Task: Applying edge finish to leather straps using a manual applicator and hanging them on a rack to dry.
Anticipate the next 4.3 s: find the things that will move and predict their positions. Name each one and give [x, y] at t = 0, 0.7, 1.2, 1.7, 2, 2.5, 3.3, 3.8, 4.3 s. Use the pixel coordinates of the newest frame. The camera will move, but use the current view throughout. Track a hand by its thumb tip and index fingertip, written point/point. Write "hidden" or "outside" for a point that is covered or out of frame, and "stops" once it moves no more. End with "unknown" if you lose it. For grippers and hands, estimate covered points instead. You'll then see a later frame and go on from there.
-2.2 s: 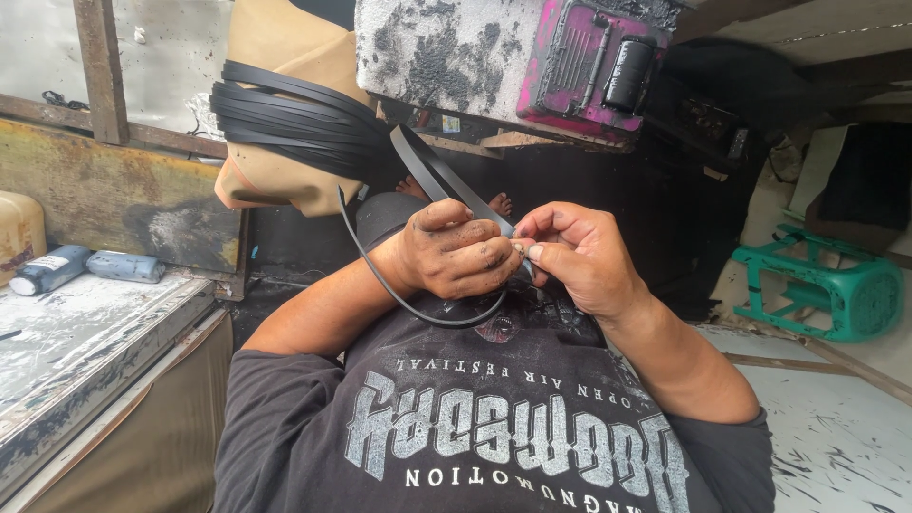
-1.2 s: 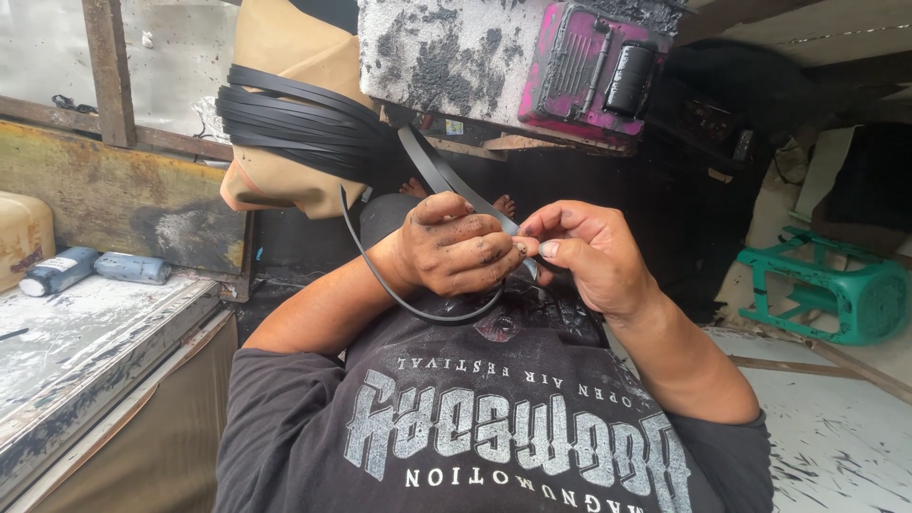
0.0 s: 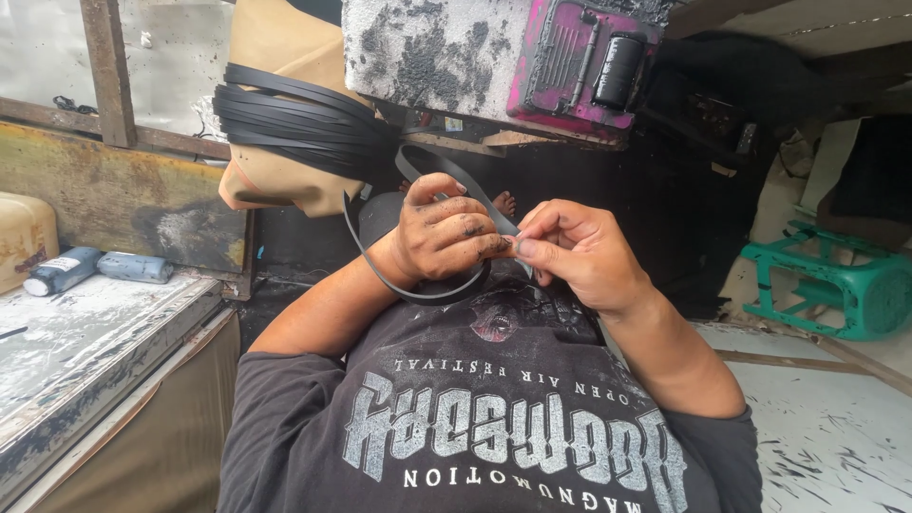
black leather strap: [470, 185] [428, 253] [452, 244] [463, 255] [476, 239] [475, 261] [472, 172] [470, 171] [471, 180]
left hand: [515, 249]/[500, 244] [523, 268]/[502, 249] [508, 310]/[523, 271] [527, 320]/[518, 288] [534, 311]/[529, 279] [559, 282]/[528, 248] [563, 247]/[558, 260] [561, 249]/[560, 264] [559, 259]/[563, 275]
right hand: [516, 249]/[525, 243] [528, 266]/[524, 256] [517, 298]/[514, 292] [530, 313]/[525, 298] [540, 301]/[533, 289] [562, 282]/[550, 261] [569, 258]/[565, 250] [565, 260]/[565, 255] [565, 270]/[568, 266]

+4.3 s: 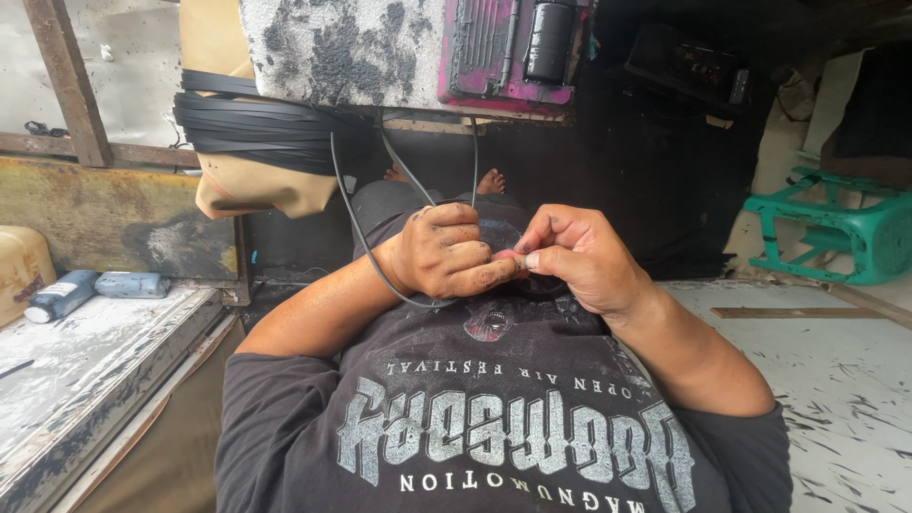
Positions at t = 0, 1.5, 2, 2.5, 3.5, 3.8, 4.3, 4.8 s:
black leather strap: [410, 177] [405, 178] [402, 176] [381, 173] [394, 269] [399, 244] [405, 242] [404, 230]
left hand: [512, 250]/[518, 266] [501, 257]/[513, 273] [503, 252]/[501, 264] [498, 243]/[492, 258] [492, 269]/[473, 243] [478, 288]/[462, 242] [469, 300]/[466, 258] [466, 295]/[474, 265]
right hand: [525, 258]/[527, 254] [518, 262]/[519, 261] [523, 258]/[516, 256] [508, 273]/[512, 246] [484, 294]/[495, 271] [468, 312]/[458, 262] [457, 313]/[443, 282] [451, 284]/[444, 278]

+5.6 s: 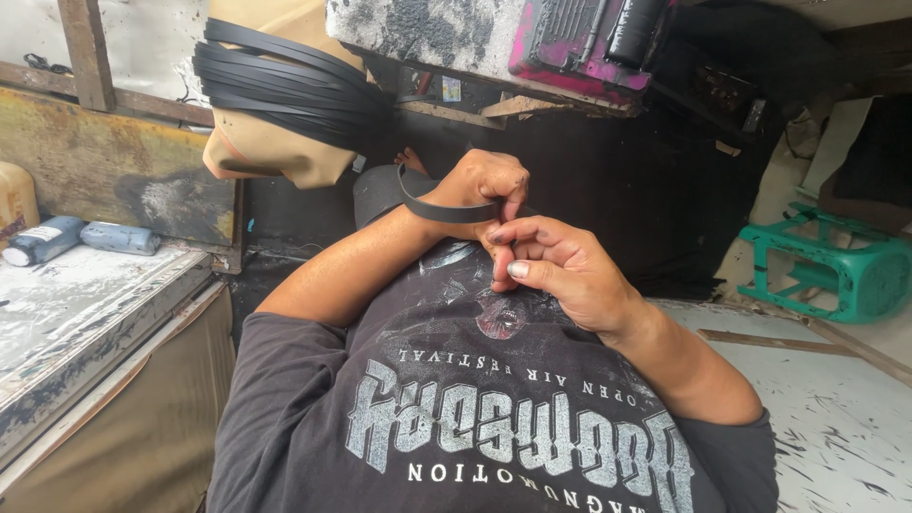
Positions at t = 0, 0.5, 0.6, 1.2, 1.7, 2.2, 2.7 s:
left hand: [510, 270]/[506, 220] [512, 268]/[505, 221] [511, 267]/[504, 220] [515, 262]/[506, 217] [522, 260]/[506, 214] stops

